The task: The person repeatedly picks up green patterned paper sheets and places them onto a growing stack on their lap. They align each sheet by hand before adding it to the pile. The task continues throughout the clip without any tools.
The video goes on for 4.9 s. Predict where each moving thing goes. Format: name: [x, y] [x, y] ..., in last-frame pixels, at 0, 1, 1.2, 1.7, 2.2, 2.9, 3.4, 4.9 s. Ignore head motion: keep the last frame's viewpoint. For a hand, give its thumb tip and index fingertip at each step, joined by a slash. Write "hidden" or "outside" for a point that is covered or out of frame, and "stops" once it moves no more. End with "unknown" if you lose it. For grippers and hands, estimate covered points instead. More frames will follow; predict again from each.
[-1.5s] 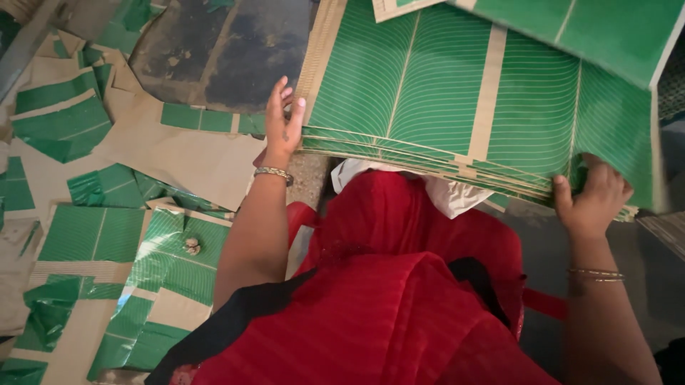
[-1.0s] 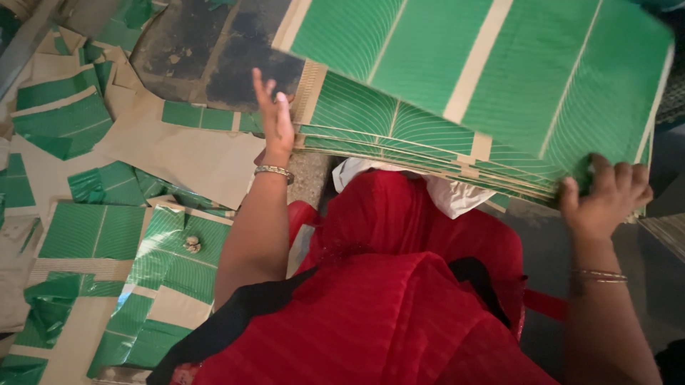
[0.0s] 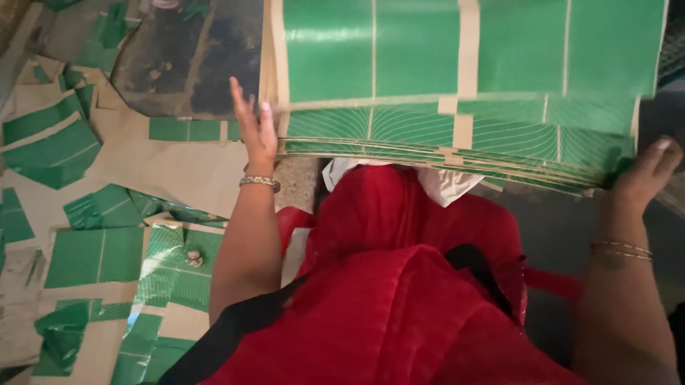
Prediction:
left hand: [267, 102]/[236, 79] [274, 103]/[248, 82] [272, 107]/[259, 86] [277, 110]/[274, 88] [289, 112]/[281, 91] [274, 102]/[237, 78] [265, 104]/[257, 90] [270, 102]/[240, 78]
right hand: [659, 147]/[660, 137] [655, 151]/[656, 144] [641, 157]/[655, 149] [634, 163]/[638, 148] [640, 154]/[640, 149] [651, 153]/[652, 150] [638, 154]/[628, 152] [535, 159]/[564, 134]

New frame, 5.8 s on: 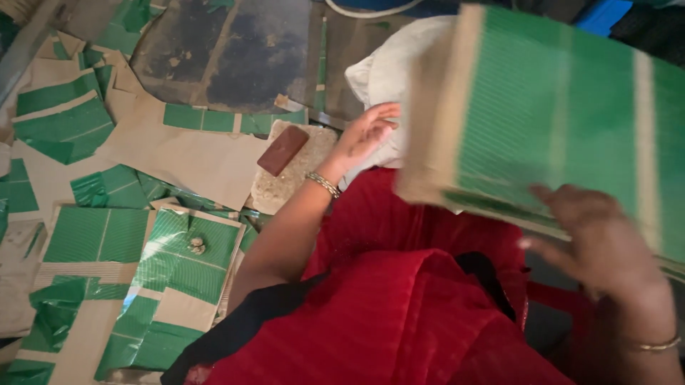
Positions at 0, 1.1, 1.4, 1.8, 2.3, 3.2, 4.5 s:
left hand: [385, 127]/[393, 105] [309, 115]/[305, 109] [288, 98]/[287, 96] [288, 95]/[294, 98] [261, 97]/[266, 97] [279, 98]/[285, 102] [287, 99]/[287, 97]
right hand: [525, 242]/[537, 186] [610, 192]/[603, 183] [604, 193]/[592, 186] [607, 185]/[619, 176] [616, 176]/[618, 171] [671, 192]/[637, 194] [651, 184]/[626, 182]

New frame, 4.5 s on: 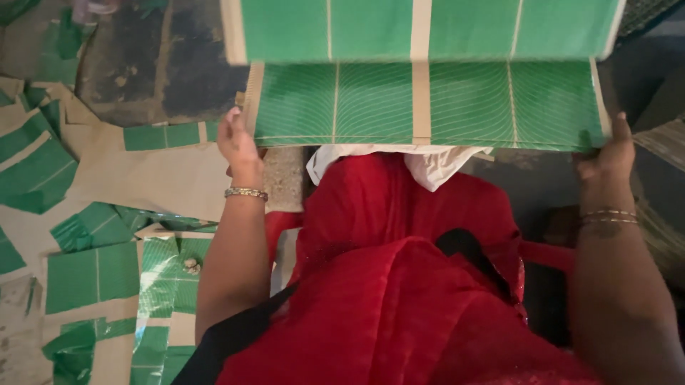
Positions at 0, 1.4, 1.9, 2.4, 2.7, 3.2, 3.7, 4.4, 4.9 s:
stack of green patterned paper sheets: [422, 88] [413, 66] [413, 68] [412, 68] [416, 82] [415, 115] [413, 99] [416, 81] [417, 97]
left hand: [236, 112]/[237, 109] [236, 109]/[240, 109] [239, 110]/[236, 108] [237, 108]/[236, 105] [234, 88]/[230, 91] [224, 34]/[186, 7] [252, 177]/[236, 153] [252, 131]/[247, 128] [231, 114]/[220, 121]
right hand: [625, 115]/[601, 117] [608, 111]/[604, 105] [604, 113]/[605, 107] [608, 110]/[606, 108] [616, 111]/[613, 110] [627, 120]/[613, 118] unknown

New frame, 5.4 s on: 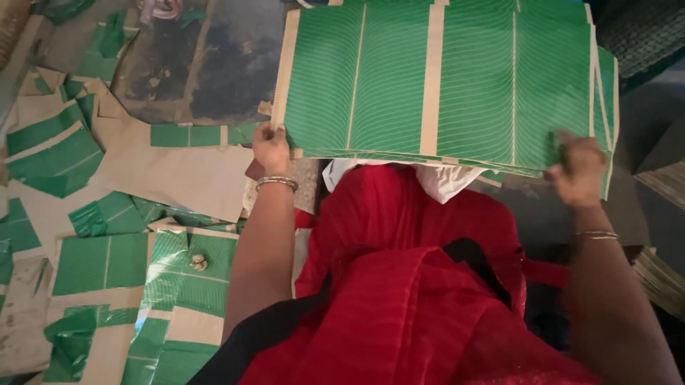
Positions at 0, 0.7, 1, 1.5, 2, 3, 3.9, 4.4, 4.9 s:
stack of green patterned paper sheets: [439, 86] [439, 98] [439, 102] [442, 87] [438, 100] [452, 78] [436, 82] [440, 93] [446, 80]
left hand: [281, 125]/[272, 123] [270, 118]/[272, 121] [257, 117]/[259, 114] [277, 121]/[272, 113] [244, 117]/[253, 117] [273, 118]/[268, 120] [243, 120]/[251, 118] [274, 126]/[271, 121] [271, 120]/[267, 115]
right hand: [552, 162]/[572, 138] [610, 146]/[605, 149] [649, 146]/[625, 141] [612, 149]/[610, 144] [628, 144]/[626, 137] [654, 141]/[650, 137] [626, 140]/[629, 137] [603, 147]/[606, 149] [620, 149]/[620, 146]

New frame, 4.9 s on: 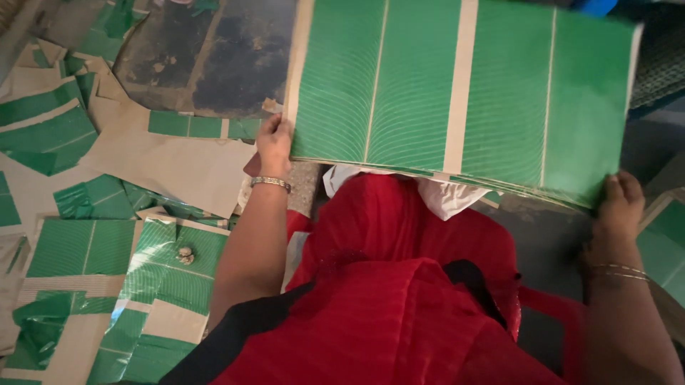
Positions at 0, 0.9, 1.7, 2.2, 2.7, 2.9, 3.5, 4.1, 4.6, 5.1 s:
stack of green patterned paper sheets: [458, 94] [456, 91] [453, 95] [454, 96] [453, 104] [454, 112] [455, 104] [461, 101] [460, 99] [455, 98]
left hand: [282, 118]/[278, 113] [267, 106]/[263, 105] [284, 114]/[282, 114] [281, 111]/[280, 112] [275, 108]/[281, 112] [272, 107]/[274, 108] [269, 112]/[271, 111] [261, 104]/[259, 99] [280, 113]/[279, 109] [263, 108]/[262, 104]
right hand: [621, 176]/[621, 174] [504, 186]/[538, 145] [501, 188]/[532, 149] [502, 190]/[531, 150] [513, 186]/[540, 148] [572, 161]/[592, 144] [638, 168]/[616, 169] [668, 180]/[649, 168] [632, 186]/[650, 174] [636, 171]/[628, 169]

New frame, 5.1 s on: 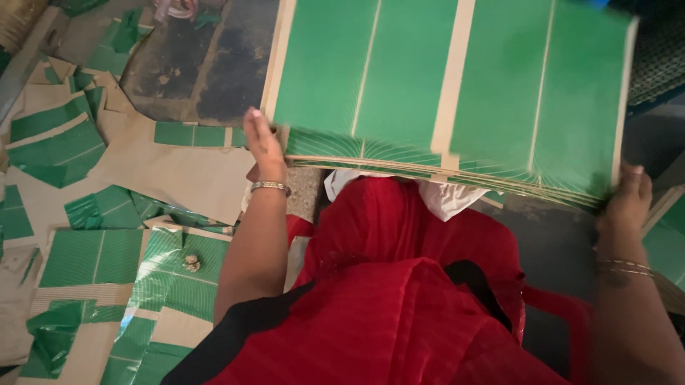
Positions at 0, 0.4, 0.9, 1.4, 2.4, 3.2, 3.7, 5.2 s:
left hand: [261, 113]/[261, 109] [273, 118]/[271, 104] [262, 110]/[270, 106] [269, 112]/[271, 104] [279, 111]/[281, 106] [254, 105]/[261, 95] [258, 107]/[247, 97] [270, 107]/[264, 100]
right hand: [636, 167]/[628, 165] [636, 175]/[637, 173] [640, 171]/[648, 173] [622, 173]/[620, 172] [622, 174]/[623, 165] [647, 168]/[639, 164] [618, 172]/[631, 161] [594, 162]/[632, 142]

